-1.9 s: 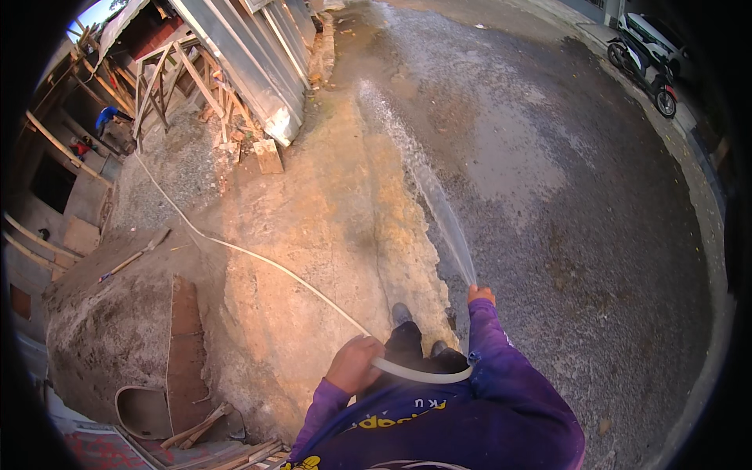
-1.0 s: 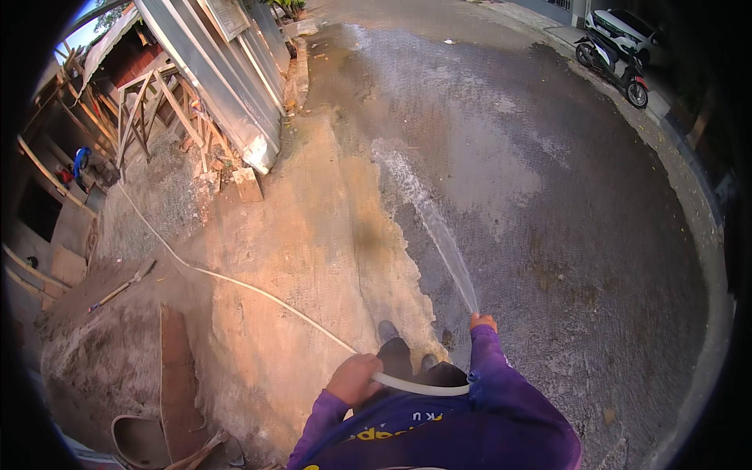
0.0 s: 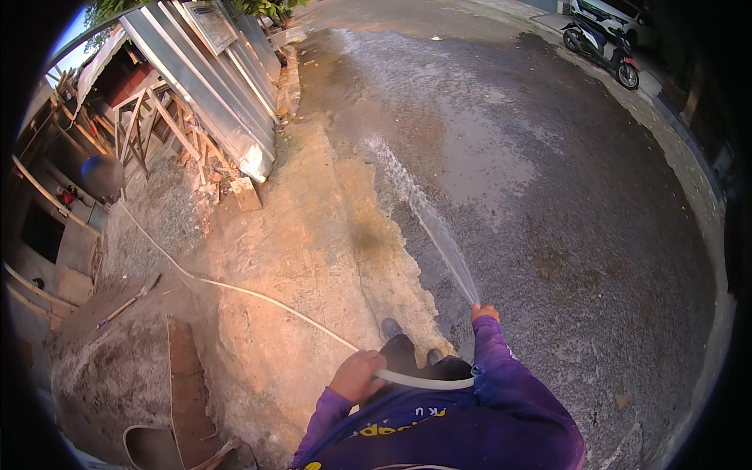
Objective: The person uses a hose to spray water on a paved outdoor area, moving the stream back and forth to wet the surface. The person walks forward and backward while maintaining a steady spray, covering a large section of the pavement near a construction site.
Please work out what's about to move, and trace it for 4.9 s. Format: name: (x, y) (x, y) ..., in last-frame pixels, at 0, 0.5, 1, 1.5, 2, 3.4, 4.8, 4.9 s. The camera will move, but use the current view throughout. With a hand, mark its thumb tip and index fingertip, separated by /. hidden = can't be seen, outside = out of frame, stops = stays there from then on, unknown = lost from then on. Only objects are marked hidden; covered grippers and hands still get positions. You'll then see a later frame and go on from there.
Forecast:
long white water hose: (407, 380) (407, 379) (404, 379) (402, 377) (403, 376) (433, 385) (421, 363) (418, 358)
left hand: (386, 380)/(382, 369) (388, 378)/(383, 367) (382, 376)/(382, 366) (382, 377)/(379, 366) (383, 375)/(381, 364) (416, 377)/(416, 366) (398, 352)/(397, 342) (393, 346)/(391, 336)
right hand: (476, 304)/(480, 310) (472, 299)/(475, 303) (467, 296)/(470, 299) (462, 292)/(467, 295) (465, 294)/(469, 297) (521, 341)/(527, 349) (502, 304)/(507, 310) (497, 298)/(503, 304)

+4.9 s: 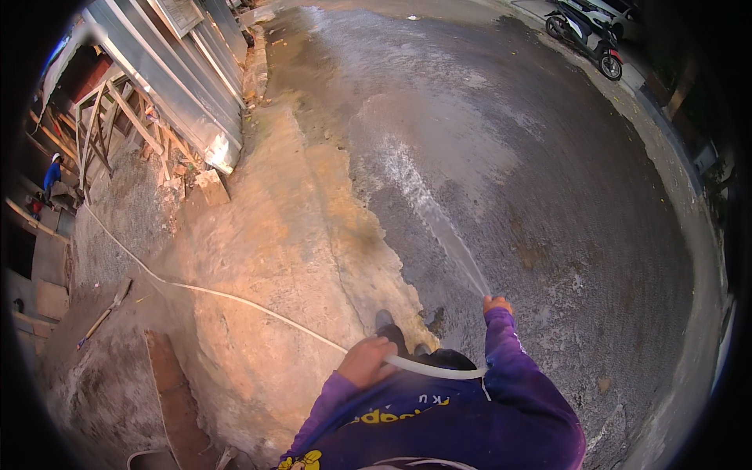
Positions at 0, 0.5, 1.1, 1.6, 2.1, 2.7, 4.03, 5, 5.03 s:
long white water hose: (414, 367) (392, 332) (381, 327) (406, 353) (420, 361) (486, 374) (571, 322) (621, 268) (625, 267)
left hand: (394, 366)/(391, 355) (368, 327)/(362, 317) (354, 314)/(353, 307) (382, 332)/(380, 323) (406, 346)/(400, 333) (502, 366)/(491, 358) (600, 301)/(583, 298) (641, 246)/(629, 247) (644, 244)/(632, 245)
right hand: (487, 296)/(492, 301) (466, 270)/(473, 276) (456, 276)/(463, 282) (502, 332)/(509, 342) (515, 343)/(522, 352) (553, 330)/(555, 336) (603, 283)/(603, 290) (625, 229)/(625, 234) (626, 228)/(626, 233)

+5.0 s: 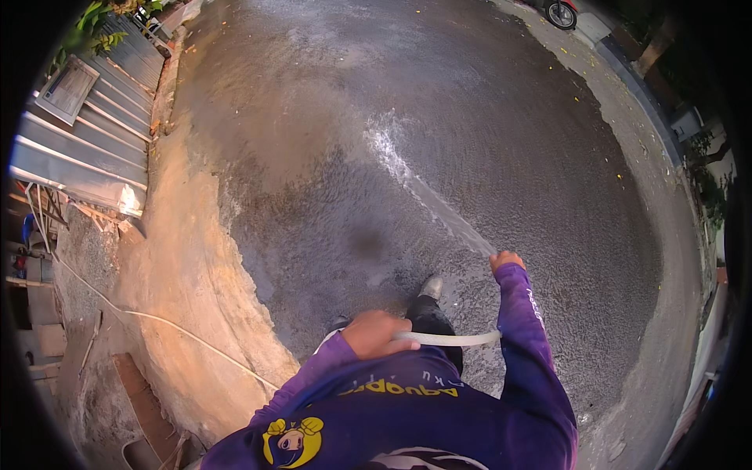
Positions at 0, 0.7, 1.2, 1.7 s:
long white water hose: (430, 340) (482, 300) (475, 297) (457, 278)
left hand: (414, 346)/(399, 338) (490, 302)/(468, 296) (482, 297)/(463, 290) (449, 277)/(430, 276)
right hand: (492, 256)/(499, 259) (511, 230)/(516, 233) (495, 233)/(500, 237) (471, 204)/(479, 206)

